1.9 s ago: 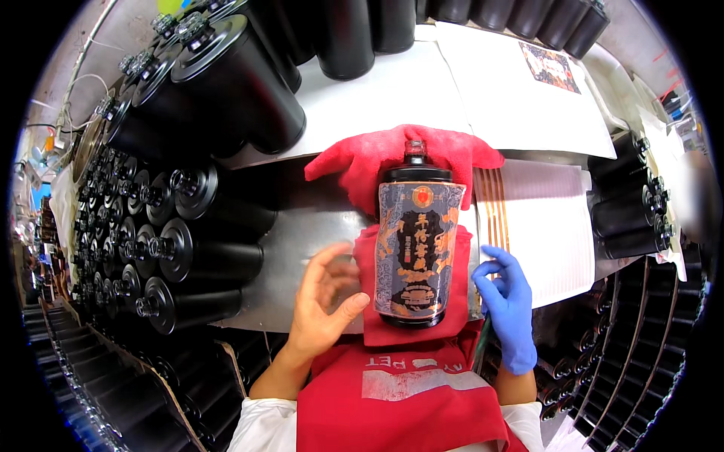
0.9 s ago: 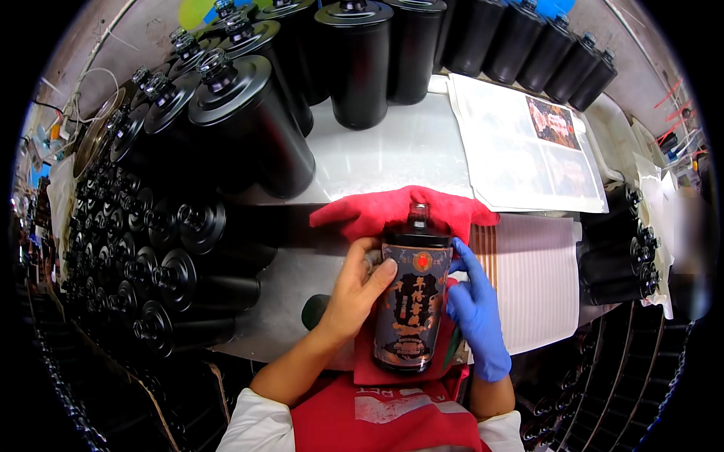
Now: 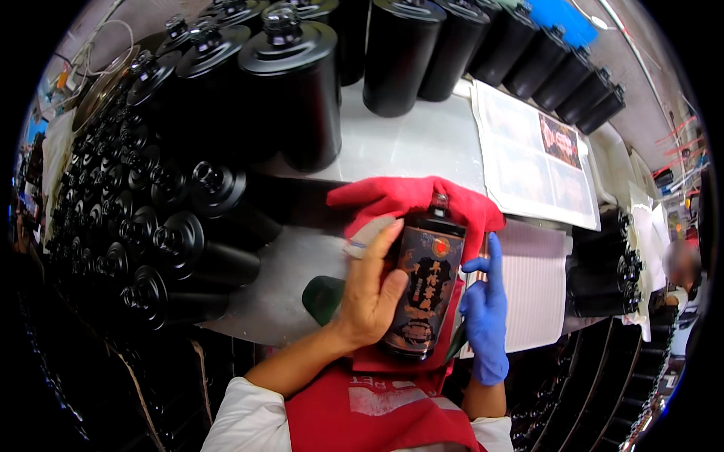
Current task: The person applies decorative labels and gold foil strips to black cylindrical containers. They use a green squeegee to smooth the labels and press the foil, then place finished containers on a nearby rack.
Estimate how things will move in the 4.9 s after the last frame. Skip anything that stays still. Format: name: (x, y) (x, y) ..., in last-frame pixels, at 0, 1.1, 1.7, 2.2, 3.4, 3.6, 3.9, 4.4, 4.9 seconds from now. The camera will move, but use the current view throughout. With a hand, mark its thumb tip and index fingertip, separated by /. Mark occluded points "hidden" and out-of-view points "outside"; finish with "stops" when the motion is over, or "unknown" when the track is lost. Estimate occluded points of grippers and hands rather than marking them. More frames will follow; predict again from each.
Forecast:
green squeegee with rounded back: (321, 297) (321, 297) (328, 293) (316, 309) (368, 292) (370, 305) (374, 310) (341, 286) (306, 294)
green squeegee: (457, 339) (445, 367) (421, 339) (392, 366) (460, 305) (472, 310) (460, 311) (468, 253) (468, 260)
left hand: (403, 270)/(395, 227) (409, 302)/(396, 241) (328, 304)/(315, 275) (329, 300)/(322, 282) (370, 276)/(360, 263) (375, 291)/(362, 274) (376, 295)/(366, 281) (341, 275)/(330, 262) (379, 350)/(372, 307)
right hand: (465, 278)/(474, 242) (428, 327)/(457, 271) (437, 336)/(440, 305) (413, 374)/(400, 369) (468, 295)/(476, 279) (479, 302)/(494, 282) (464, 305)/(477, 287) (465, 264)/(481, 251) (466, 271)/(472, 258)

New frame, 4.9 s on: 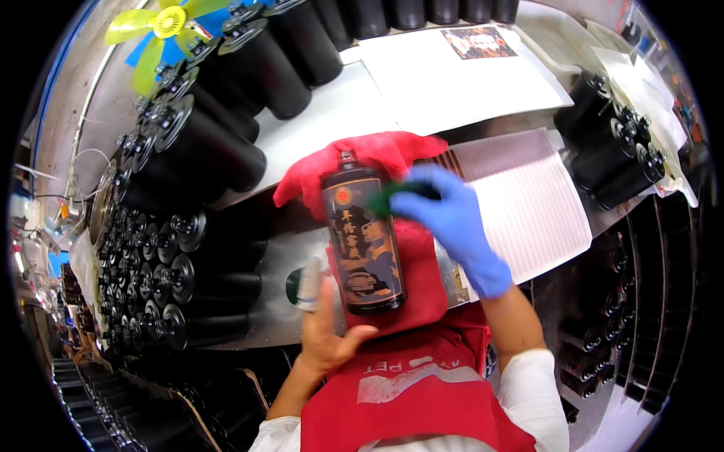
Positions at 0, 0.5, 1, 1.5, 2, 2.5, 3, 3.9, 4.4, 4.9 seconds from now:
black bottle with decorative label: (363, 238) (373, 236) (369, 238) (372, 236) (376, 234) (384, 236) (376, 237) (358, 234) stops
green squeegee: (396, 197) (387, 243) (384, 190) (354, 185) (516, 325) (511, 329) (545, 321) (527, 202) (526, 188) (531, 186)
gold foil strip: hidden hidden hidden hidden (433, 229) (467, 229) (437, 252) (327, 176) (358, 154) (360, 153)
left hand: (366, 315)/(328, 273) (371, 305)/(354, 286) (386, 305)/(344, 293) (395, 311)/(337, 275) (406, 304)/(346, 249) (404, 302)/(355, 246) (392, 311)/(348, 254) (324, 214)/(321, 213) (329, 194)/(329, 189) (333, 191)/(329, 190)
right hand: (399, 207)/(401, 193) (393, 254)/(395, 238) (400, 219)/(388, 204) (365, 207)/(336, 199) (527, 286)/(520, 298) (508, 298)/(508, 292) (568, 261)/(536, 265) (499, 158)/(508, 164) (503, 146)/(504, 151) (513, 143)/(509, 145)

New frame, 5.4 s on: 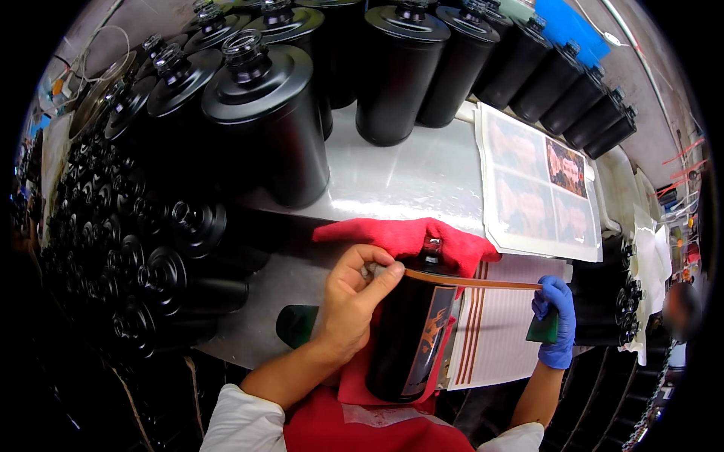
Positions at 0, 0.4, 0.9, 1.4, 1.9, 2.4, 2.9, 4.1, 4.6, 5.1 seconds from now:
black bottle with decorative label: (413, 332) (413, 332) (403, 320) (397, 327) (395, 322) (397, 320) (398, 322) (410, 327) stops
green squeegee: (543, 328) (534, 321) (516, 314) (504, 325) (506, 326) (498, 332) (486, 330) (470, 349) (478, 339) (485, 330)
gold foil strip: (468, 282) (468, 282) (444, 278) (429, 279) (428, 279) (432, 281) (422, 280) stops
left hand: (404, 268)/(389, 259) (406, 265)/(387, 263) (428, 412)/(442, 376) (391, 411)/(373, 337) (389, 386)/(407, 370) (403, 407)/(414, 369) (404, 406)/(417, 366) (379, 342)/(355, 278) (432, 272)/(398, 211) (429, 275)/(400, 210)
right hand: (548, 287)/(545, 288) (538, 281)/(534, 284) (509, 277)/(507, 282) (491, 287)/(491, 290) (490, 285)/(491, 290) (477, 290)/(478, 293) (463, 285)/(466, 289) (457, 301)/(462, 305) (437, 313)/(446, 317) (437, 311)/(444, 315)

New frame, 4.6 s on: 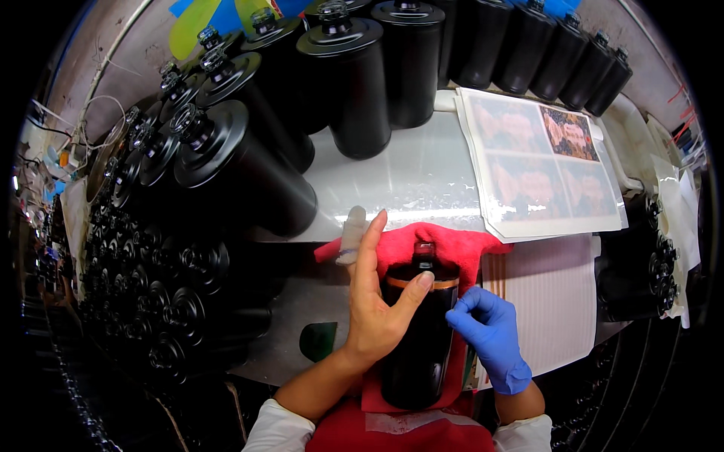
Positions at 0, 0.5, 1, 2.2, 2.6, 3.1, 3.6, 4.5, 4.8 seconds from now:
black bottle with decorative label: (419, 334) (419, 334) (419, 323) (407, 327) (405, 322) (407, 326) (409, 327) (422, 321) (421, 340)
green squeegee: (494, 337) (503, 326) (510, 315) (474, 298) (466, 294) (474, 294) (521, 355) (511, 448) (530, 436)
gold foil strip: (423, 284) (422, 284) (422, 280) (416, 272) (409, 269) (415, 266) (417, 262) (425, 249) (425, 267)
gold foil strip: (507, 322) (507, 322) (507, 322) (507, 322) (507, 322) (507, 322) (507, 322) (512, 374) outside
left hand: (426, 277)/(386, 221) (425, 280)/(387, 220) (459, 400)/(420, 304) (404, 412)/(379, 341) (417, 389)/(431, 362) (411, 407)/(384, 348) (414, 399)/(385, 345) (406, 398)/(379, 334) outside/(481, 424)
right hand: (444, 316)/(454, 319) (445, 314)/(453, 317) (515, 303)/(515, 282) (476, 284)/(483, 261) (471, 280)/(480, 255) (479, 278)/(488, 255) (536, 329)/(530, 332) (520, 406)/(521, 406) outside

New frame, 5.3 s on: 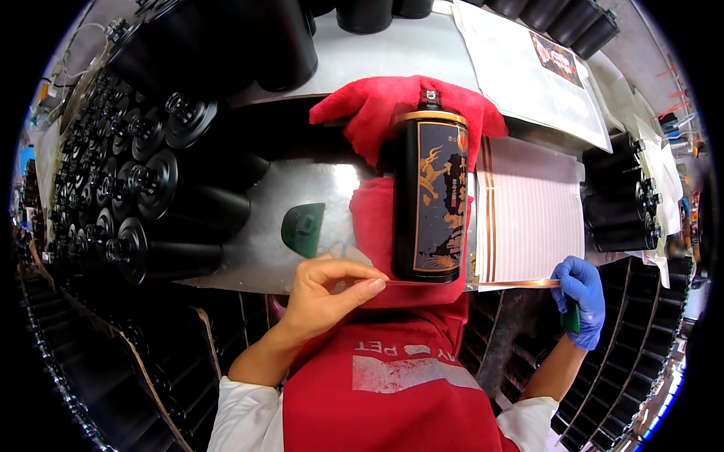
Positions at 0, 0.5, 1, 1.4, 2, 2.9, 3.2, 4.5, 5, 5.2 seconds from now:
green squeegee: (570, 316) (565, 295) (560, 294) (553, 286) (477, 312) hidden hidden (523, 310) (522, 296) (532, 277)
gold foil strip: (475, 284) (478, 277) (474, 282) (471, 275) (446, 280) (460, 283) stops
left hand: (379, 285)/(379, 285) (384, 284)/(403, 285) (381, 280)/(392, 258) (421, 282)/(389, 206) (421, 274)/(388, 197) (407, 283)/(385, 191) (408, 286)/(385, 192) (422, 284)/(389, 190) unknown
right hand: (561, 279)/(562, 283) (557, 259)/(559, 266) (553, 258)/(552, 265) (541, 248)/(542, 256) (452, 290)/(471, 238) (488, 294)/(496, 283) (488, 286)/(494, 278) (490, 290)/(497, 278) (491, 272)/(499, 268) (504, 256)/(508, 254)

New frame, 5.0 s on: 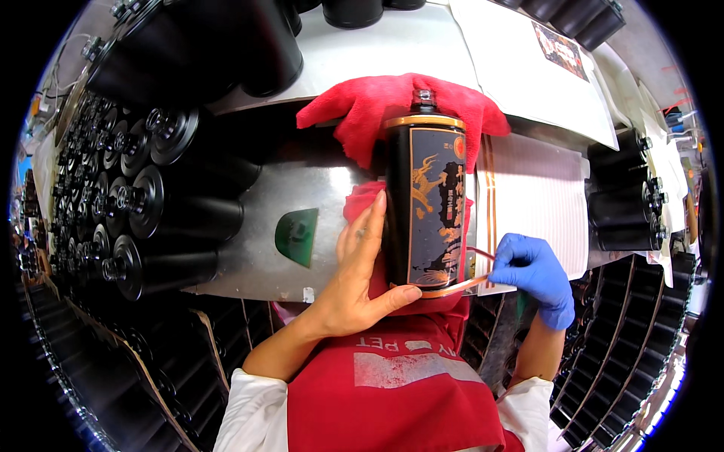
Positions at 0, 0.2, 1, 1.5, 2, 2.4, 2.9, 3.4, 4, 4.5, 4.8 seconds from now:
black bottle with decorative label: (426, 203) (426, 203) (427, 203) (429, 203) (431, 201) (426, 205) (401, 202) (393, 200) (403, 200) stops
green squeegee: (521, 305) (533, 281) (478, 315) (504, 297) (414, 319) (430, 335) (463, 298) (456, 310) (471, 310) (462, 317) (465, 298)
gold foil strip: (426, 120) (426, 120) (428, 120) (429, 119) (432, 119) (428, 120) (409, 119) (404, 115) (416, 116) stops
gold foil strip: (457, 288) (456, 286) (434, 290) (431, 292) (435, 288) (438, 292) (411, 291) (405, 290) (412, 290) stops
right hand: (490, 280)/(499, 275) (505, 260)/(509, 257) (447, 289)/(460, 231) (492, 249)/(485, 226) (413, 321)/(412, 301) (417, 333)/(436, 318) (464, 286)/(480, 270) (455, 297)/(468, 280) (469, 303)/(487, 285) (455, 312)/(474, 295) (464, 288)/(480, 273)

